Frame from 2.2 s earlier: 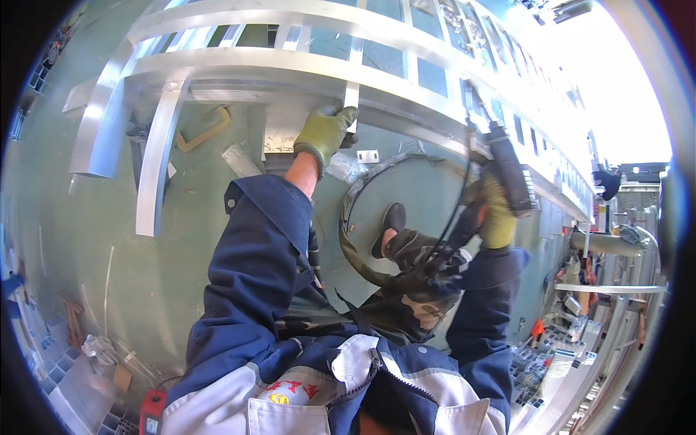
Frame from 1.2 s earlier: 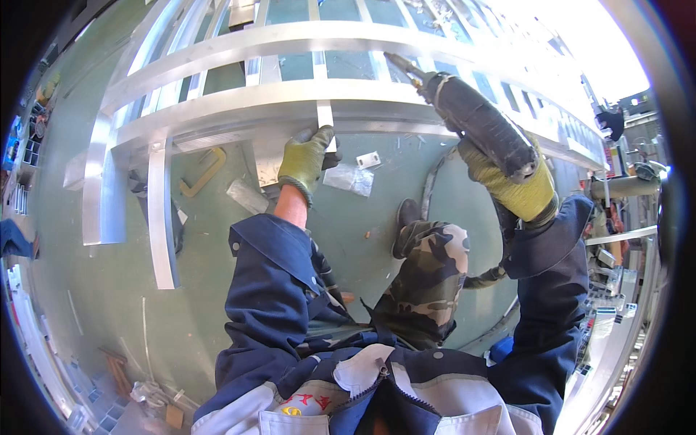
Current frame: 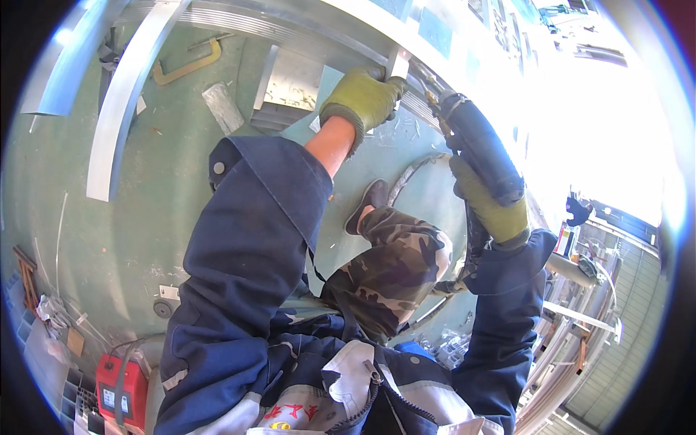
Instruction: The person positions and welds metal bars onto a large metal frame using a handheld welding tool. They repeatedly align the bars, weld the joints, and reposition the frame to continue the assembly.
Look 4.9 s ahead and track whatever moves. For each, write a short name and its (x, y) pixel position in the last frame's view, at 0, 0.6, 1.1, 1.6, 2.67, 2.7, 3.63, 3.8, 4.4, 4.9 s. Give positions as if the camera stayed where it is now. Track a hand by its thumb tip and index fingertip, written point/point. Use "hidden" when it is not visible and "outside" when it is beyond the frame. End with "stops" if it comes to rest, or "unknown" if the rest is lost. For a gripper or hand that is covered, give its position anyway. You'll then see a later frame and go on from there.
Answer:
handheld welding gun with cable: (476, 141) (477, 142) (479, 144) (469, 137) (466, 129) (467, 130) (484, 140) (484, 140) (478, 137) (473, 132)
right hand: (455, 165)/(461, 129) (452, 164)/(456, 134) (454, 162)/(459, 127) (454, 157)/(460, 123) (460, 152)/(463, 104) (461, 152)/(463, 103) (469, 158)/(470, 127) (471, 157)/(472, 123) (465, 158)/(470, 116) (462, 151)/(469, 109)

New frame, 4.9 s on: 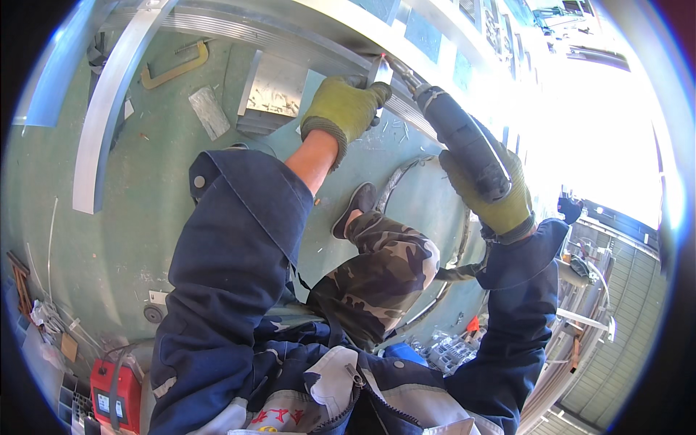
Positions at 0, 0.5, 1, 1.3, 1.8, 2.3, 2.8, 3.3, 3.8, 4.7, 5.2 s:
handheld welding gun with cable: (460, 139) (459, 137) (455, 135) (457, 136) (463, 140) (468, 144) (506, 184) (451, 213) (426, 205) (455, 168) (537, 91)
short aluminum square tube: (381, 79) (379, 78) (380, 81) (380, 82) (380, 85) (380, 84) (376, 90) (362, 85) stops
left hand: (388, 88)/(372, 91) (389, 86)/(373, 90) (377, 101)/(366, 90) (387, 86)/(373, 80) (386, 86)/(369, 76) (383, 86)/(369, 85) (376, 84)/(363, 94) (274, 82)/(281, 105) (317, 105)/(310, 93) (244, 96)/(293, 161) (338, 292)/(344, 296)
right hand: (448, 159)/(456, 116) (455, 162)/(459, 114) (460, 160)/(455, 110) (465, 157)/(458, 113) (470, 168)/(469, 123) (469, 162)/(472, 125) (483, 212)/(485, 186) (431, 227)/(431, 211) (417, 225)/(413, 214) (466, 189)/(442, 179) (546, 115)/(508, 98)

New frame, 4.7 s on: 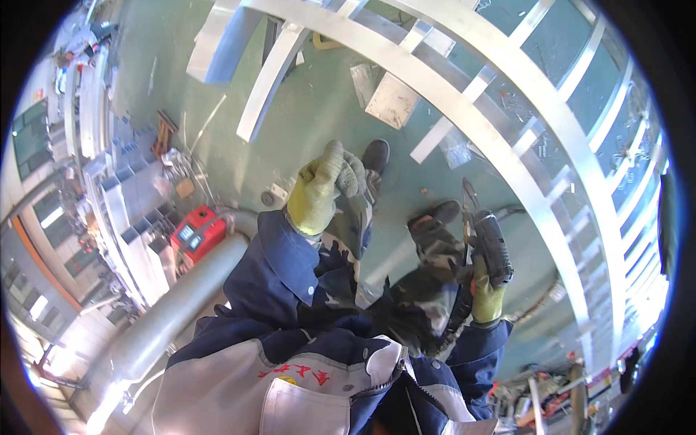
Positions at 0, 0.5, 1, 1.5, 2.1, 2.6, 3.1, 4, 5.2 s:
handheld welding gun with cable: (490, 241) (524, 234) (274, 11) (331, 79) (364, 93) (358, 101) (364, 103) (375, 114) (373, 110)
left hand: (324, 146)/(348, 183) (366, 262)/(372, 267) (411, 258)/(421, 248) (429, 226)/(440, 230) (445, 234)/(455, 234) (448, 237)/(461, 236) (446, 235)/(456, 228) (451, 235)/(458, 227) (473, 185)/(456, 145)
right hand: (480, 263)/(479, 242) (498, 260)/(501, 221) (327, 120)/(315, 75) (330, 100)/(352, 92) (364, 112)/(385, 104) (360, 123)/(379, 113) (364, 126)/(393, 118) (373, 142)/(407, 123) (378, 137)/(402, 126)

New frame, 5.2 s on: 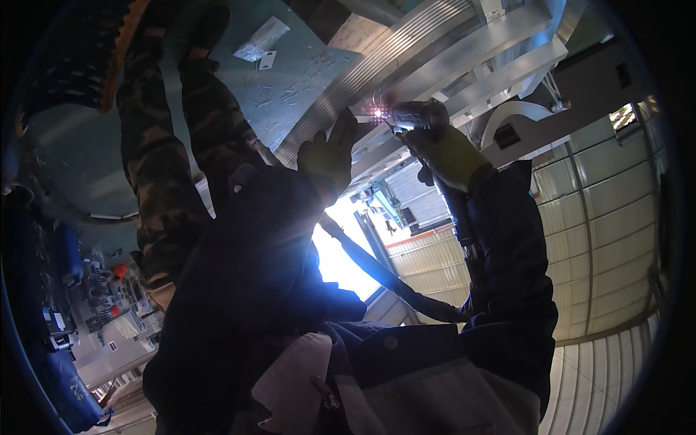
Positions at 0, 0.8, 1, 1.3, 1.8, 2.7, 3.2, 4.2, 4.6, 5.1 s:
handheld welding gun with cable: (419, 115) (482, 137) (518, 178) (490, 248) (318, 233) (315, 158) (315, 153) (318, 153) stops
left hand: (338, 152)/(351, 119) (350, 166)/(355, 134) (366, 269)/(356, 246) (340, 333)/(334, 313) (328, 399)/(316, 379) (399, 396)/(426, 403) (415, 402)/(430, 406) (425, 384)/(443, 387) (422, 375)/(429, 376) (417, 395)/(438, 393)
right hand: (405, 132)/(410, 144) (463, 172)/(462, 143) (515, 189)/(504, 165) (489, 243)/(490, 227) (326, 234)/(323, 217) (322, 160)/(335, 144) (324, 156)/(336, 138) (326, 152)/(341, 140) stops

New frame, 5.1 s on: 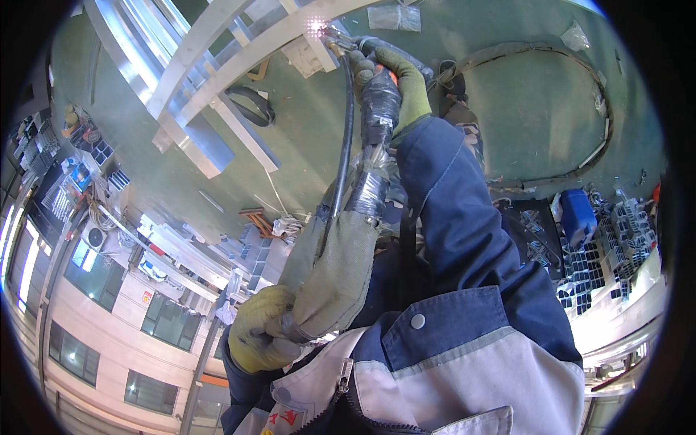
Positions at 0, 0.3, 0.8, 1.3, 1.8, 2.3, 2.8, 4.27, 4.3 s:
handheld welding gun with cable: (387, 61) (388, 60) (398, 64) (551, 103) (661, 253) hidden hidden hidden hidden
left hand: (302, 335)/(283, 334) (306, 341)/(286, 338) (324, 345)/(304, 342) (348, 322)/(348, 303) (429, 289)/(444, 260) (548, 283)/(557, 256) (627, 260)/(631, 238) unknown
right hand: (380, 50)/(355, 54) (380, 51)/(356, 55) (394, 54)/(373, 59) (557, 103)/(525, 82) (656, 269)/(662, 227) unknown

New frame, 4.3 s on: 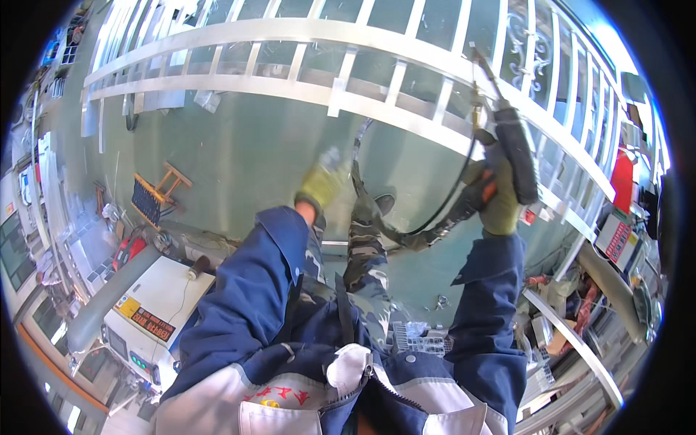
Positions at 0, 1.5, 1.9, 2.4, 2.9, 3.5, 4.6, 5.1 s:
handheld welding gun with cable: (512, 150) (432, 91) stops
short aluminum square tube: (336, 98) (325, 128) stops
left hand: (356, 175)/(351, 160) (342, 129)/(347, 120) (340, 125)/(347, 109) (341, 124)/(347, 108) (342, 121)/(348, 108) (343, 122)/(348, 106) (343, 119)/(349, 106) (344, 120)/(349, 117)
right hand: (509, 162)/(490, 152) (430, 105)/(428, 94) (434, 97)/(430, 92) (428, 99)/(422, 90) (430, 100)/(423, 90) (432, 97)/(428, 91) stops

